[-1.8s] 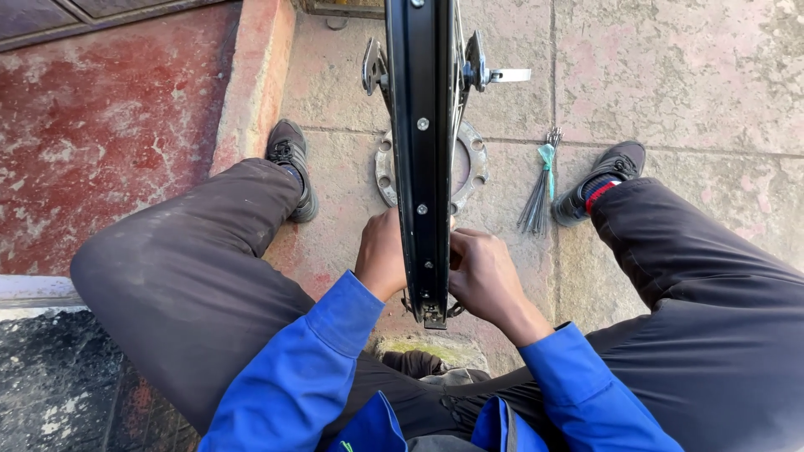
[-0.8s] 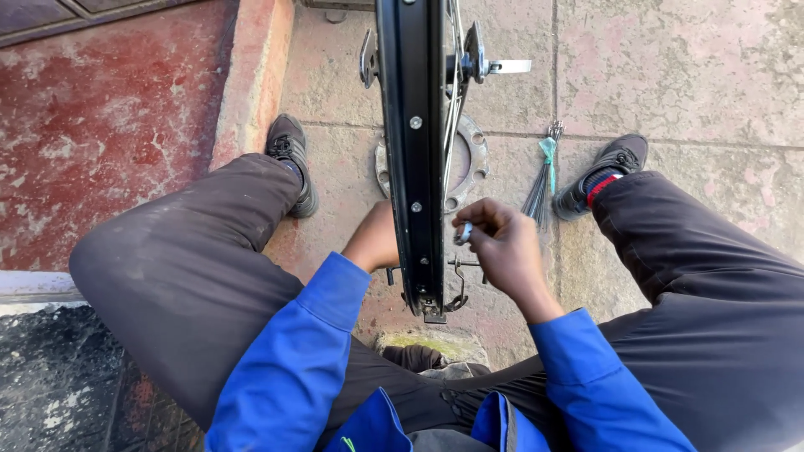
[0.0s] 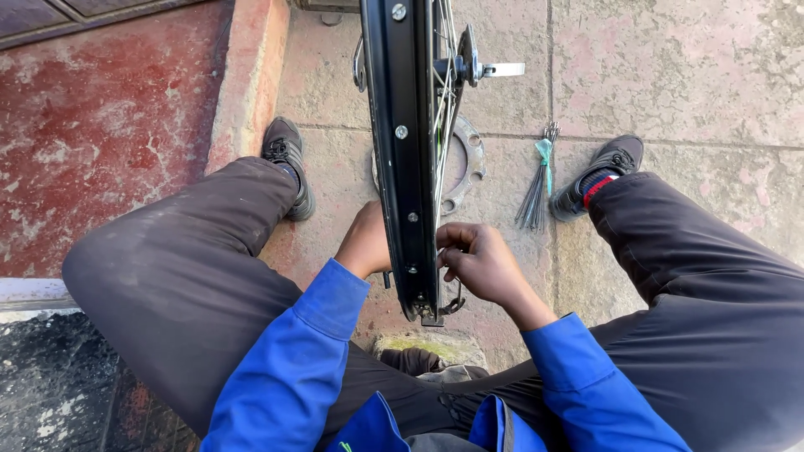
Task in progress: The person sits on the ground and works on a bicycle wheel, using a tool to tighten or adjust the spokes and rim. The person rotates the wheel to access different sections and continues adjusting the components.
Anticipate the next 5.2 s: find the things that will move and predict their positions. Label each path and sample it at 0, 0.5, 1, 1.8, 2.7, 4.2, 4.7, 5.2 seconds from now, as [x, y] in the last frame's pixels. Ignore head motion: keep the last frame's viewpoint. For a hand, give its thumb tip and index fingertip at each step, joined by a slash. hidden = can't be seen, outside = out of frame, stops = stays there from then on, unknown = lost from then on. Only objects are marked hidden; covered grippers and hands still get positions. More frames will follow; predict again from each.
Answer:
black-rimmed bicycle wheel: [407, 144] [404, 146] [410, 145] [419, 144] [429, 142] [413, 144] stops
left hand: [418, 217]/[415, 224] [416, 215]/[411, 224] [418, 214]/[412, 225] [417, 210]/[410, 225] [426, 232]/[419, 248] [435, 241]/[434, 238] [436, 234]/[433, 231] [437, 233]/[428, 235]
right hand: [443, 253]/[428, 247] [424, 255]/[435, 251] [441, 261]/[459, 262] [434, 264]/[445, 269] [430, 268]/[439, 269] [440, 259]/[442, 250] [434, 273]/[434, 257] [437, 274]/[431, 256]

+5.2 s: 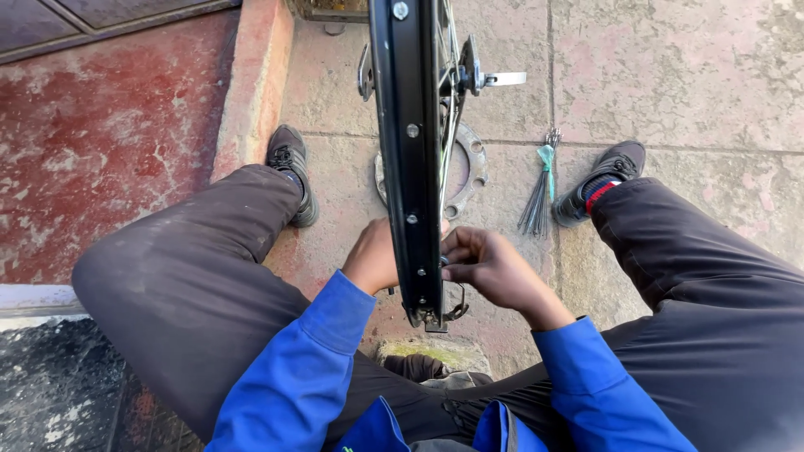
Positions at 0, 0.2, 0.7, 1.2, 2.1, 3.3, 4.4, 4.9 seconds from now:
left hand: [440, 236]/[432, 239] [436, 234]/[429, 247] [428, 230]/[415, 252] [435, 229]/[420, 249] [439, 234]/[427, 244] [444, 242]/[435, 239] [428, 211]/[428, 216] [434, 235]/[428, 236]
right hand: [440, 278]/[435, 259] [441, 271]/[443, 266] [454, 270]/[435, 259] [450, 249]/[446, 239] [432, 261]/[435, 252] [432, 272]/[433, 250] [449, 243]/[444, 232] [435, 259]/[437, 253]

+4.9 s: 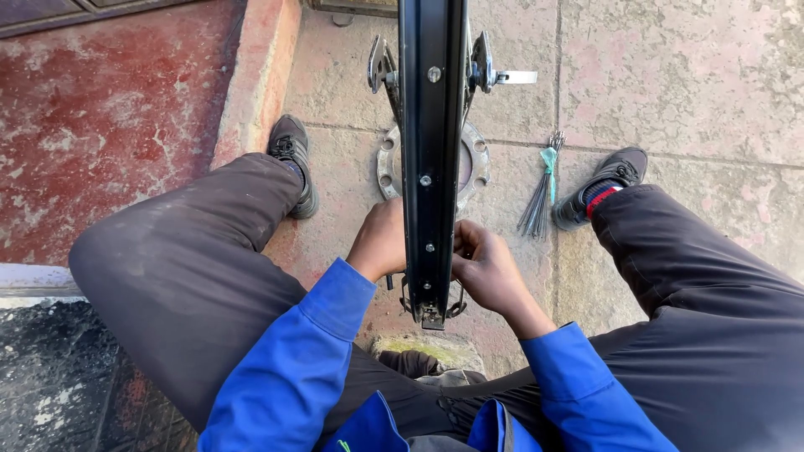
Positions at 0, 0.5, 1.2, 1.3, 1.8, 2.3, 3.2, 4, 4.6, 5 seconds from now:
left hand: [439, 230]/[432, 232] [437, 230]/[426, 235] [438, 239]/[430, 247] [434, 239]/[426, 250] [431, 234]/[421, 246] [433, 234]/[426, 249] [433, 223]/[421, 239] [445, 236]/[440, 215] [441, 231]/[433, 221] [437, 226]/[428, 224]
right hand: [438, 255]/[440, 248] [435, 257]/[448, 255] [428, 265]/[431, 253] [429, 267]/[431, 258] [439, 266]/[460, 271] [439, 271]/[450, 280] [424, 278]/[441, 278] [447, 250]/[444, 239] [434, 259]/[444, 248] [431, 262]/[441, 236]

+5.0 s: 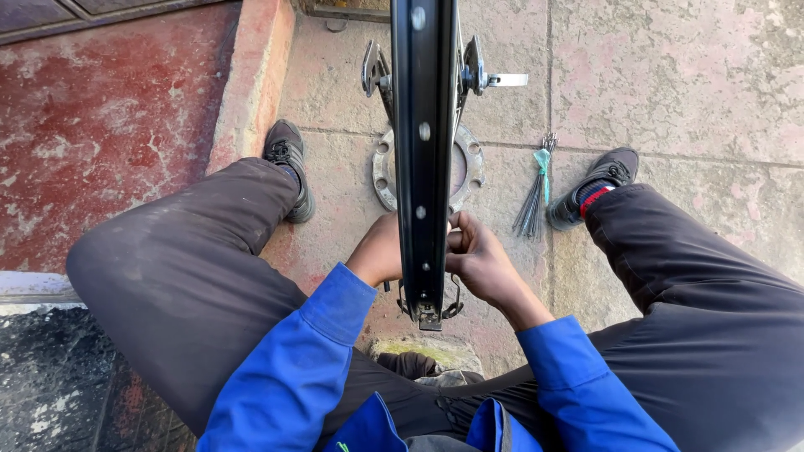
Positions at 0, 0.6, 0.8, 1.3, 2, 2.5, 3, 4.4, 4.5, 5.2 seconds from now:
left hand: [433, 227]/[425, 225] [433, 230]/[421, 240] [425, 234]/[416, 247] [430, 229]/[415, 234] [435, 215]/[437, 189] [433, 223]/[429, 210] [430, 224]/[423, 221] [431, 231]/[425, 247] stops
right hand: [428, 262]/[437, 237] [429, 268]/[437, 268] [433, 264]/[437, 269] [436, 270]/[438, 270] [452, 239]/[455, 220] [438, 254]/[436, 244] [425, 262]/[436, 253] [436, 269]/[446, 281] [439, 264]/[441, 276] [436, 272]/[438, 273]

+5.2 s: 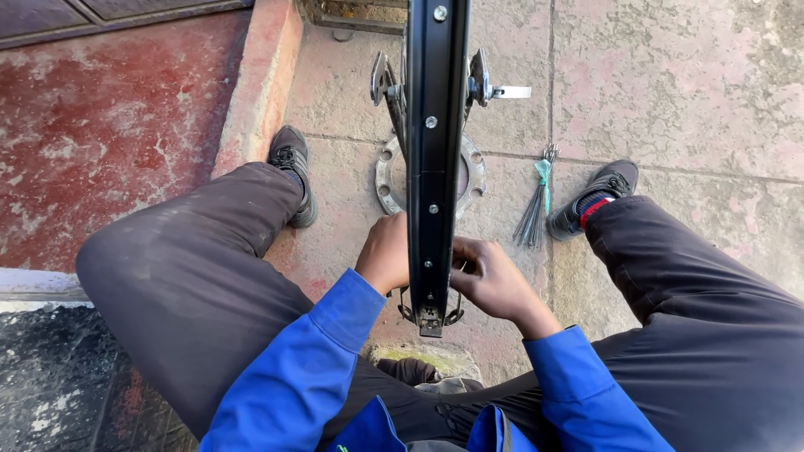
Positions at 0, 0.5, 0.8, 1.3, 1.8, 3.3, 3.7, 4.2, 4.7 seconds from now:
right hand: [438, 275]/[439, 276] [427, 281]/[436, 276] [440, 265]/[444, 255] [442, 262]/[442, 247] [434, 271]/[443, 256] [434, 274]/[444, 275] [445, 267]/[458, 277] [438, 273]/[452, 276] [433, 281]/[443, 255]

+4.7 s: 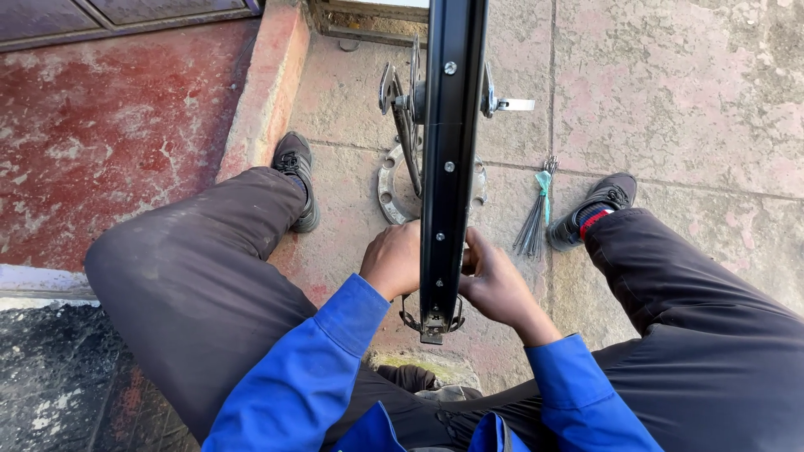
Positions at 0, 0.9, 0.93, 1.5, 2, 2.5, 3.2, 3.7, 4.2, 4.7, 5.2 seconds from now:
black-rimmed bicycle wheel: [447, 157] [446, 156] [446, 157] [432, 160] [431, 162] [432, 162] [441, 162] [448, 161] [447, 160] [439, 160] [445, 161]
left hand: [437, 248]/[430, 252] [436, 245]/[430, 257] [435, 244]/[429, 257] [439, 229]/[439, 240] [430, 233]/[422, 236] [437, 228]/[426, 235] [435, 238]/[424, 252] [428, 228]/[423, 241] [429, 229]/[426, 249] [435, 232]/[426, 243] [426, 229]/[425, 228]
right hand: [436, 281]/[445, 256] [456, 270]/[448, 269] [457, 270]/[448, 271] [461, 234]/[462, 228] [432, 257]/[435, 256] [427, 266]/[439, 263] [439, 264]/[444, 264] [442, 278]/[457, 283] [438, 270]/[442, 261] [430, 274]/[439, 270] [427, 277]/[441, 271]

